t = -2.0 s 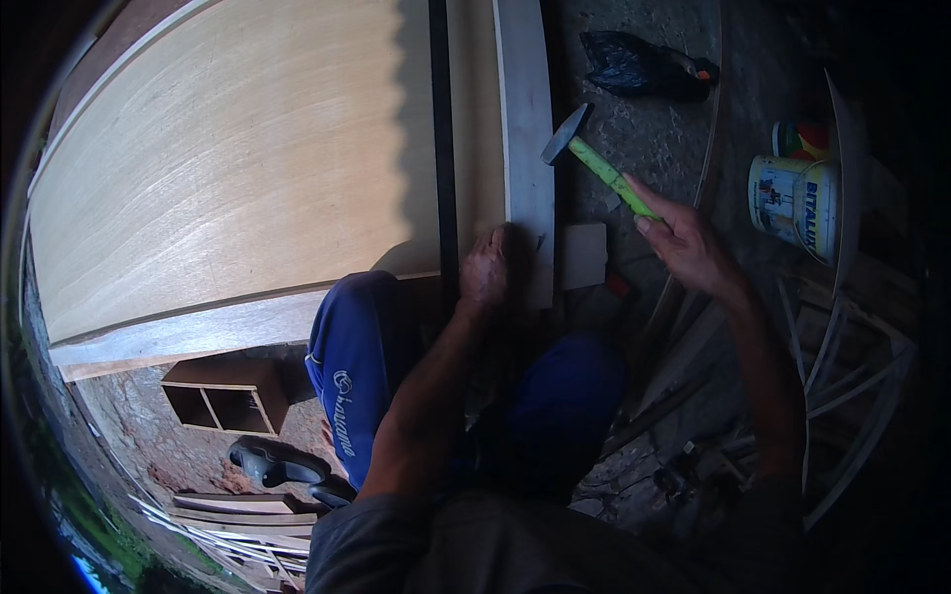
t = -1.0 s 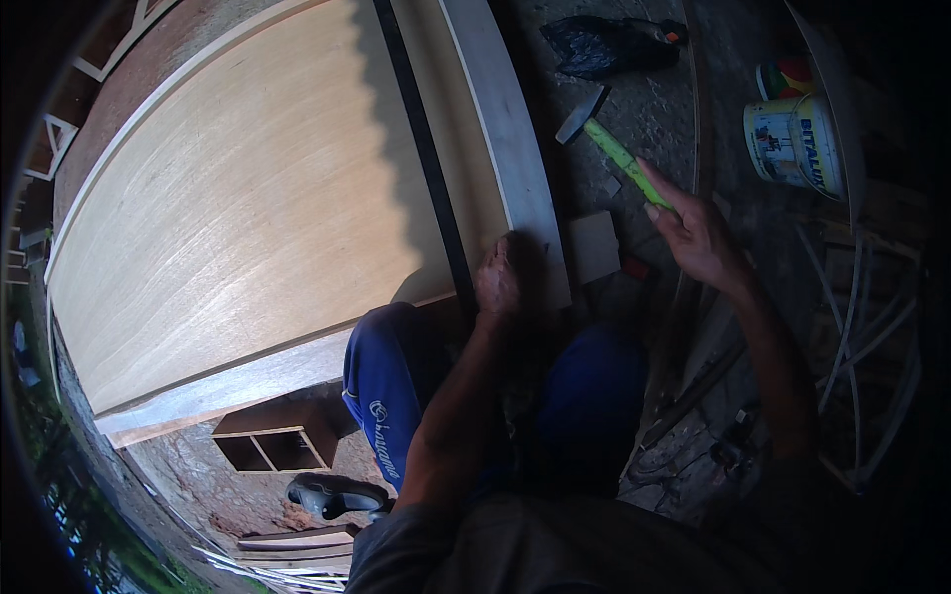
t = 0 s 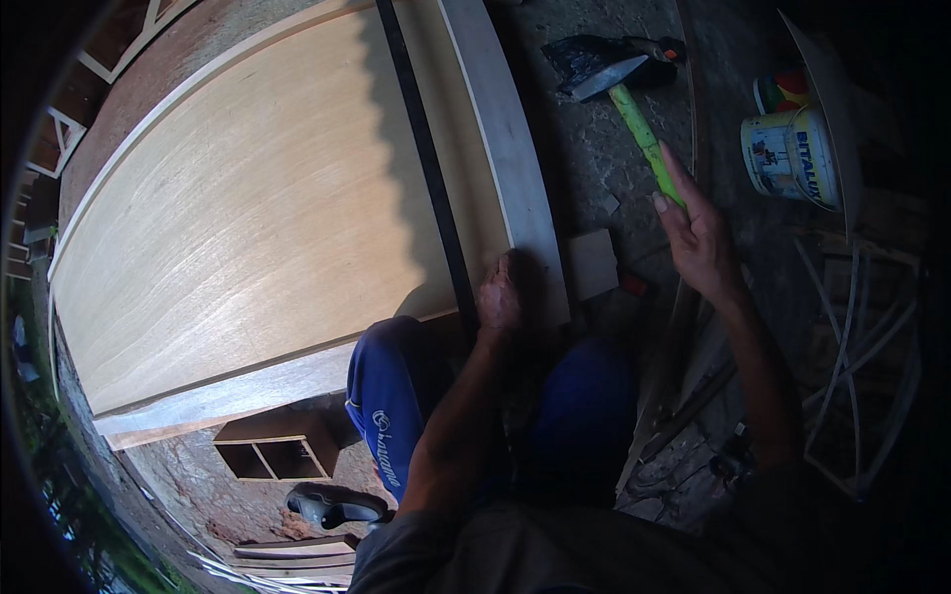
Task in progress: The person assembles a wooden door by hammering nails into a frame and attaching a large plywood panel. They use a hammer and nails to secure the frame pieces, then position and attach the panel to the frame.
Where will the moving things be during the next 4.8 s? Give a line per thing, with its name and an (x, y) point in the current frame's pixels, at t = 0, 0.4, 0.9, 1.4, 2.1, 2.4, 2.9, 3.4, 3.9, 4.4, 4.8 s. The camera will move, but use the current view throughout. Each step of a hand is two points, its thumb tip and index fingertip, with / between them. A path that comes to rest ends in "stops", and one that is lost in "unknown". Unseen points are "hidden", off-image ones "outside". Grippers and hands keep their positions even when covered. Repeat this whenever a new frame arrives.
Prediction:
hammer with green handle: (636, 125) (688, 152) (598, 246) (658, 196) (583, 288) (589, 292) (594, 290) (565, 281) (564, 213) (572, 208) (571, 205)
left hand: (504, 271)/(509, 253) (509, 273)/(511, 257) (510, 264)/(513, 254) (513, 268)/(516, 255) (522, 267)/(526, 260) (522, 265)/(525, 261) (495, 264)/(499, 251) (521, 259)/(513, 250) (316, 246)/(316, 244) (301, 445)/(299, 439) (295, 421)/(291, 412)
right hand: (644, 229)/(638, 177) (646, 252)/(646, 203) (642, 291)/(626, 248) (651, 269)/(655, 222) (624, 328)/(612, 284) (622, 344)/(610, 310) (601, 339)/(603, 304) (594, 328)/(587, 297) (557, 246)/(575, 211) (567, 235)/(581, 206) (567, 232)/(580, 204)

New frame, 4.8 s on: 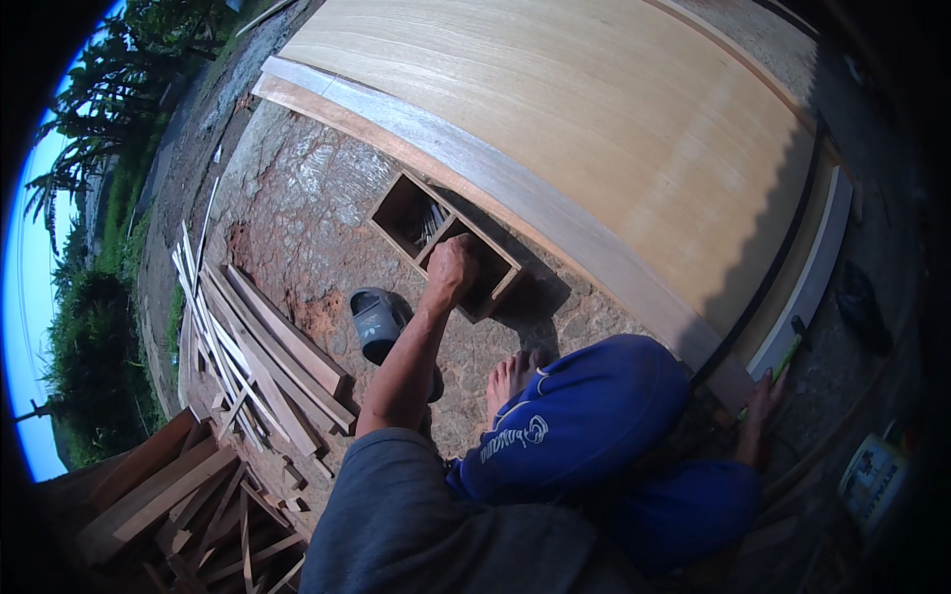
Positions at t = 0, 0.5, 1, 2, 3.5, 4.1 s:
left hand: (473, 254)/(475, 245) (478, 249)/(471, 252) (490, 256)/(480, 255) (455, 244)/(459, 241) (484, 247)/(484, 248) (502, 249)/(495, 244)

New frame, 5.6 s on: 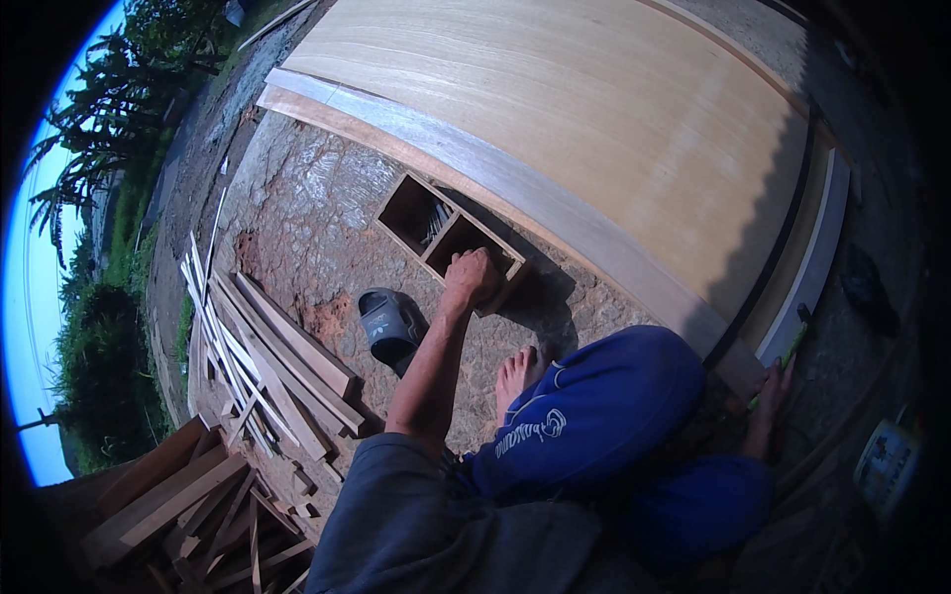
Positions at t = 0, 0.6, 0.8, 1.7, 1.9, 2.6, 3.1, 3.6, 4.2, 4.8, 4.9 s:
hammer with green handle: (792, 347) (798, 350) (798, 352) (797, 348) (795, 347) (797, 351) (795, 349) (790, 352) (787, 335) (797, 336) (785, 329)
small metal nail: hidden hidden hidden hidden hidden hidden (479, 244) (511, 235) (792, 327) (740, 355) (740, 354)
left hand: (483, 262)/(485, 257) (467, 252)/(467, 251) (473, 247)/(473, 250) (472, 246)/(477, 250) (458, 257)/(456, 257) (501, 243)/(489, 238) (479, 243)/(481, 244) (507, 236)/(510, 227) (799, 316)/(788, 321) (743, 350)/(741, 353) (742, 352)/(738, 354)
right hand: (777, 359)/(790, 352) (781, 363)/(795, 358) (782, 363)/(795, 357) (780, 364)/(793, 356) (780, 361)/(793, 355) (780, 364)/(793, 358) (779, 363)/(792, 357) (777, 363)/(790, 354) (773, 356)/(787, 341) (807, 376)/(812, 339) (806, 381)/(803, 340)

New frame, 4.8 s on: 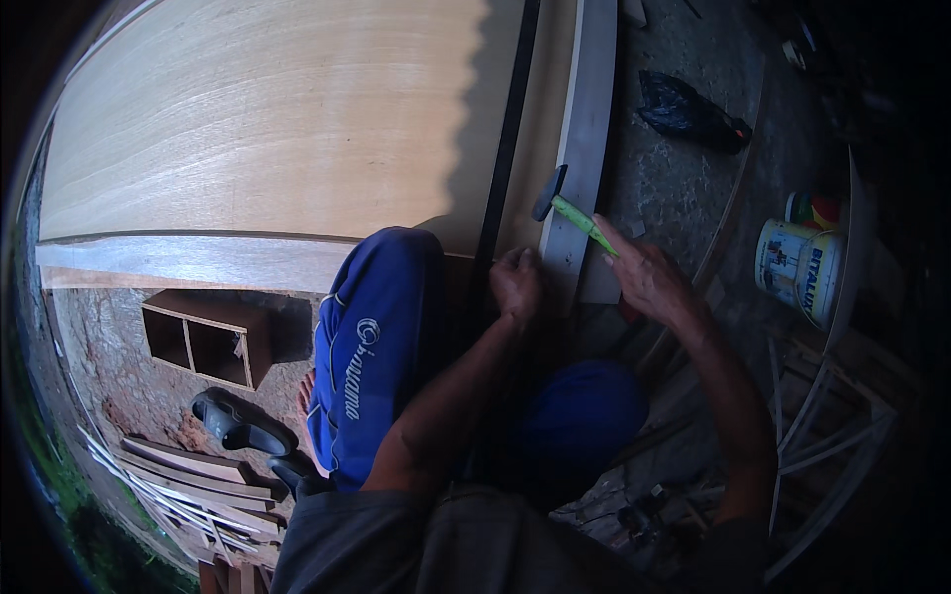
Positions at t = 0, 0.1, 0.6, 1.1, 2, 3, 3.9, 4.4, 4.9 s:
hammer with green handle: (578, 220) (559, 218) (541, 224) (536, 231) (560, 228) (564, 234) (598, 148) (555, 236) (572, 183)
small metal nail: (529, 252) (529, 252) (539, 256) (540, 254) (546, 260) (550, 260) hidden hidden hidden
left hand: (529, 248)/(531, 249) (528, 251)/(528, 250) (541, 256)/(537, 256) (543, 259)/(540, 258) (552, 268)/(547, 259) (552, 266)/(553, 258) (505, 257)/(525, 271) (519, 264)/(525, 271) (525, 266)/(530, 271)
right hand: (613, 259)/(602, 214) (614, 264)/(590, 219) (612, 264)/(569, 217) (609, 257)/(565, 222) (610, 263)/(584, 224) (609, 261)/(584, 227) (599, 224)/(585, 172) (605, 259)/(574, 219) (606, 239)/(593, 186)

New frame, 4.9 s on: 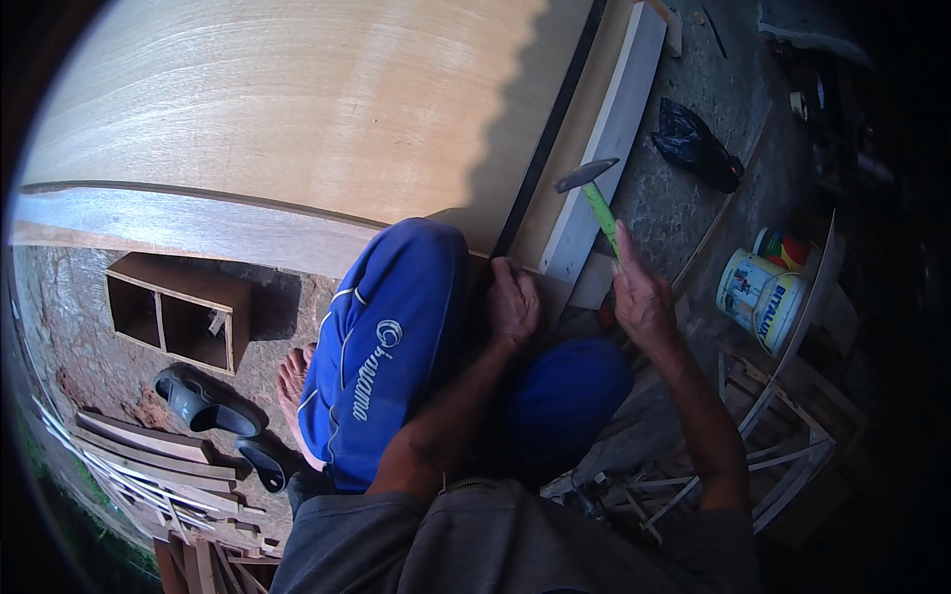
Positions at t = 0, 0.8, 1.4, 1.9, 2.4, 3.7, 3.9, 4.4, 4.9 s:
hammer with green handle: (600, 209) (576, 229) (574, 232) (564, 267) (633, 230) (632, 277) (628, 272) (621, 262) (616, 258)
left hand: (520, 266)/(524, 271) (508, 263)/(521, 277) (518, 269)/(517, 272) (508, 256)/(509, 263) (516, 255)/(506, 246) (214, 284)/(208, 285) (207, 277)/(209, 277) (195, 309)/(194, 301) (211, 313)/(210, 305)
right hand: (618, 264)/(623, 219) (607, 278)/(602, 227) (603, 283)/(593, 239) (604, 303)/(585, 265) (629, 285)/(649, 240) (629, 314)/(633, 313) (629, 309)/(633, 307) (623, 301)/(628, 296) (624, 295)/(628, 293)

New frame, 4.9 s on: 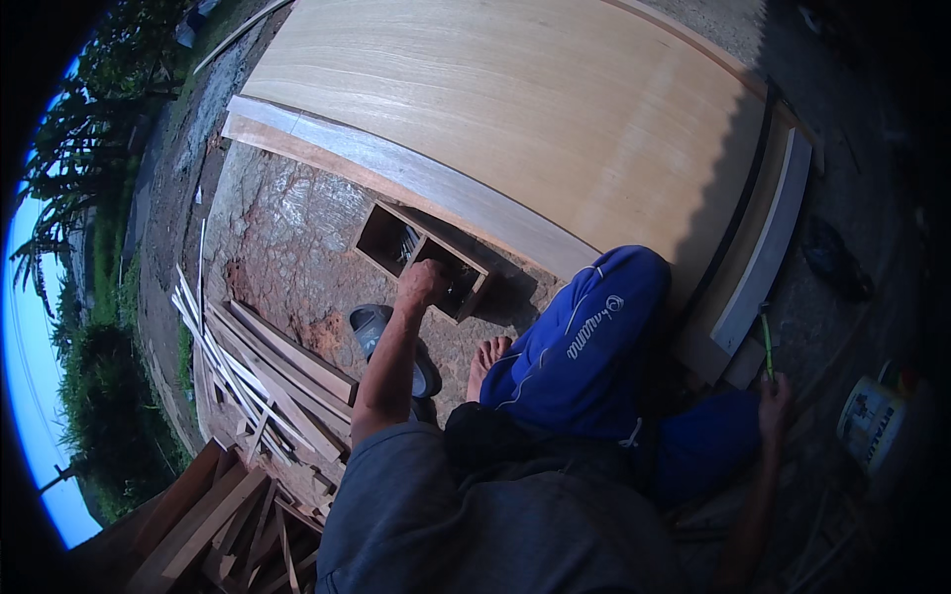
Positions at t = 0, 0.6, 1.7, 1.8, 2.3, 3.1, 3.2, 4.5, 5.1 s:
hammer with green handle: (767, 343) (761, 341) (756, 346) (755, 344) (755, 342) (701, 421) (705, 428) hidden (908, 361)
left hand: (446, 281)/(444, 277) (432, 273)/(428, 270) (451, 264)/(447, 273) (446, 264)/(446, 272) (431, 260)/(445, 264) (431, 302)/(436, 294) (429, 301)/(435, 288) (568, 148)/(552, 177) unknown
right hand: (767, 375)/(770, 377) (763, 373)/(767, 374) (763, 376)/(763, 377) (762, 376)/(762, 377) (761, 375)/(761, 377) (703, 450)/(707, 454) (701, 460)/(705, 464) (793, 481)/(783, 477) (908, 370)/(900, 370)

